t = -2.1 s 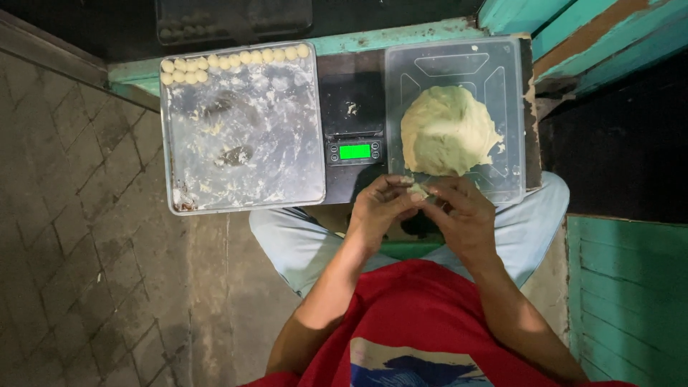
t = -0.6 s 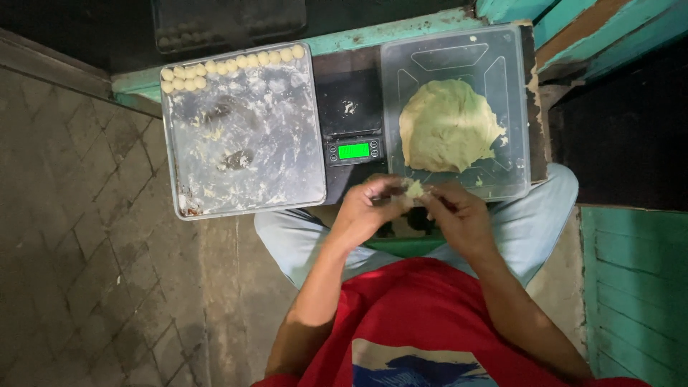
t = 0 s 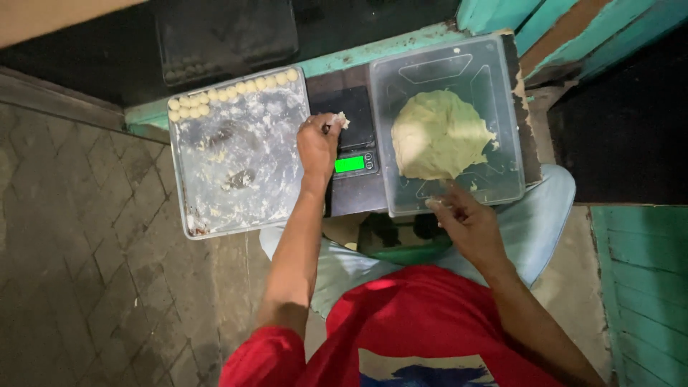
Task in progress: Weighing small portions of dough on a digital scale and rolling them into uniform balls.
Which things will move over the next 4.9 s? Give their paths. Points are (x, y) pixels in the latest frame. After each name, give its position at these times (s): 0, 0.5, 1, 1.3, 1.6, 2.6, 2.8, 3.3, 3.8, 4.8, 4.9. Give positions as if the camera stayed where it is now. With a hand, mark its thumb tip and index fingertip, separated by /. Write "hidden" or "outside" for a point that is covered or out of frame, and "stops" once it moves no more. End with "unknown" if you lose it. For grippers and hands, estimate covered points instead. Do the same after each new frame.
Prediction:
tiny pinch of dough: hidden hidden hidden hidden hidden (423, 194) (410, 195) (403, 198) (406, 203) (392, 198) (389, 197)
left hand: (340, 122)/(336, 120) (341, 130)/(327, 114) (415, 198)/(418, 194) (417, 198)/(421, 193) (416, 199)/(420, 194) (404, 202)/(401, 187) (410, 200)/(399, 188) (401, 198)/(400, 193) (403, 207)/(396, 199) (392, 203)/(390, 199) (392, 202)/(391, 198)
right hand: (435, 205)/(444, 179) (440, 203)/(445, 188) (449, 188)/(455, 187) (450, 179)/(461, 176) (443, 175)/(457, 168) (443, 193)/(429, 199) (438, 194)/(419, 200) (435, 199)/(417, 203) (416, 205)/(415, 207) (403, 220)/(419, 178) (400, 226)/(418, 183)

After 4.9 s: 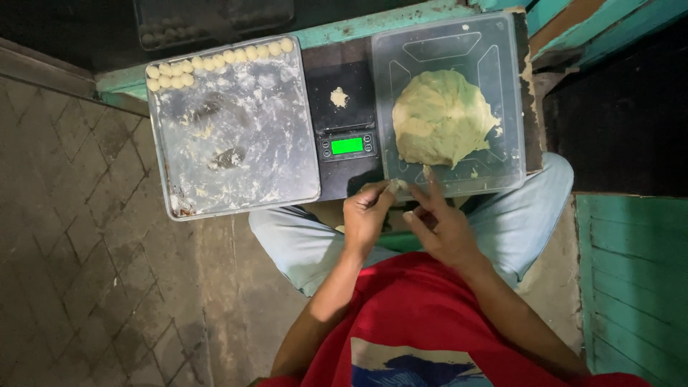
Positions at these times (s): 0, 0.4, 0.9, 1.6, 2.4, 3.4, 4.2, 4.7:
tiny pinch of dough: (397, 185) (388, 168) (340, 90) hidden hidden hidden hidden hidden
left hand: (399, 189)/(398, 185) (392, 172)/(389, 170) (338, 98)/(337, 92) (338, 102)/(334, 92) (410, 184)/(416, 183) (425, 183)/(419, 178) (418, 183)/(410, 168) (402, 174)/(401, 173)
right hand: (409, 216)/(431, 171) (426, 206)/(444, 168) (447, 202)/(459, 173) (450, 196)/(451, 178) (436, 183)/(441, 181) (448, 170)/(464, 170) (449, 185)/(434, 182) (454, 180)/(432, 184)

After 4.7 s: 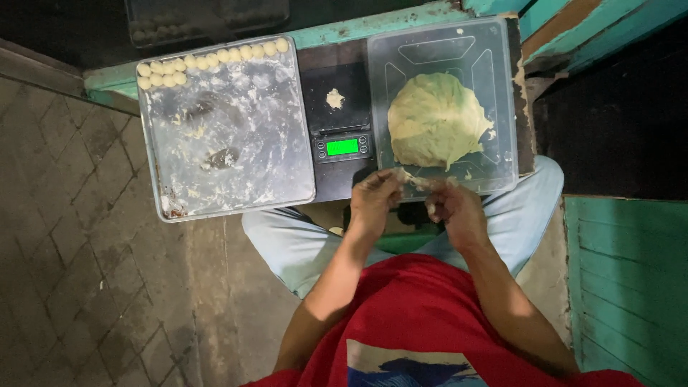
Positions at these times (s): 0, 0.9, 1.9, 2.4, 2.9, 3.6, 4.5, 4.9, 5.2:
left hand: (399, 175)/(398, 174) (338, 112)/(326, 94) (328, 118)/(316, 105) (415, 185)/(411, 184) (409, 187)/(412, 181) (412, 190)/(416, 182) (341, 113)/(325, 101) (345, 105)/(328, 95) (342, 109)/(336, 99)
right hand: (450, 181)/(428, 185) (477, 179)/(453, 187) (470, 177)/(448, 182) (439, 182)/(434, 183) (415, 191)/(421, 190) (423, 188)/(428, 192) (440, 207)/(440, 208) stops

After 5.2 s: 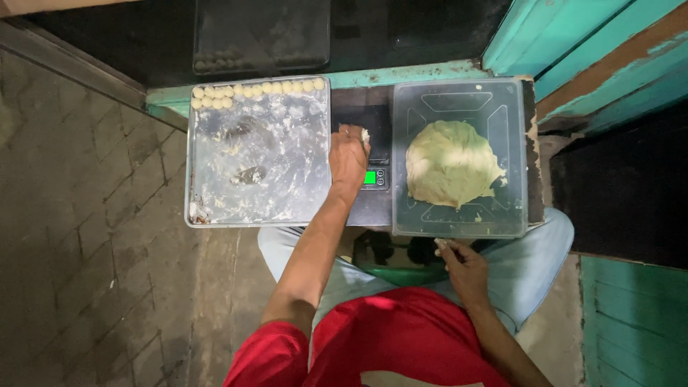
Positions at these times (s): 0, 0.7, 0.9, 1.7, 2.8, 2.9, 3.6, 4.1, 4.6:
small dough portion: (364, 135) (339, 126) (338, 135) (403, 238) hidden hidden hidden hidden hidden
left hand: (363, 144)/(359, 134) (342, 125)/(335, 124) (337, 138)/(334, 131) (408, 261)/(396, 226) (376, 213)/(390, 213) (379, 213)/(390, 219) (389, 242)/(385, 220) (403, 250)/(398, 247) (413, 266)/(407, 254)
right hand: (441, 242)/(440, 243) (431, 240)/(432, 241) (428, 230)/(423, 230) (406, 230)/(404, 226) (382, 260)/(396, 217) (383, 260)/(399, 216) (371, 253)/(372, 203) (348, 290)/(344, 239) (350, 273)/(349, 220)

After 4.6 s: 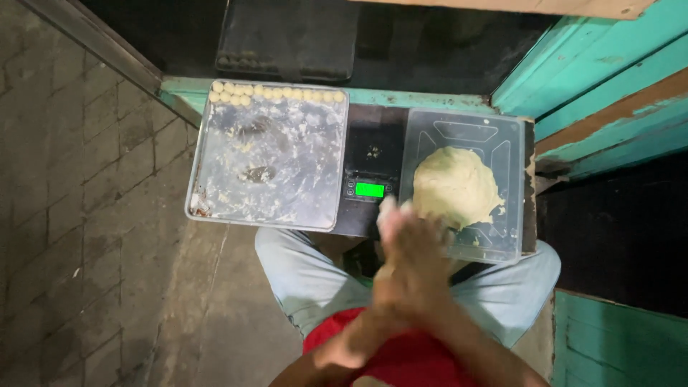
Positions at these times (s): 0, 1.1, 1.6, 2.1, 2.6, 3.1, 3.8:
left hand: (412, 282)/(406, 269) (424, 256)/(420, 241) (409, 229)/(422, 219) (395, 216)/(415, 197) (398, 195)/(431, 181) (407, 204)/(437, 205) (385, 204)/(403, 201)
right hand: (382, 274)/(387, 223) (378, 249)/(379, 206) (387, 270)/(392, 217) (415, 244)/(427, 193) (393, 258)/(399, 210) (422, 229)/(429, 173) (374, 243)/(371, 199)

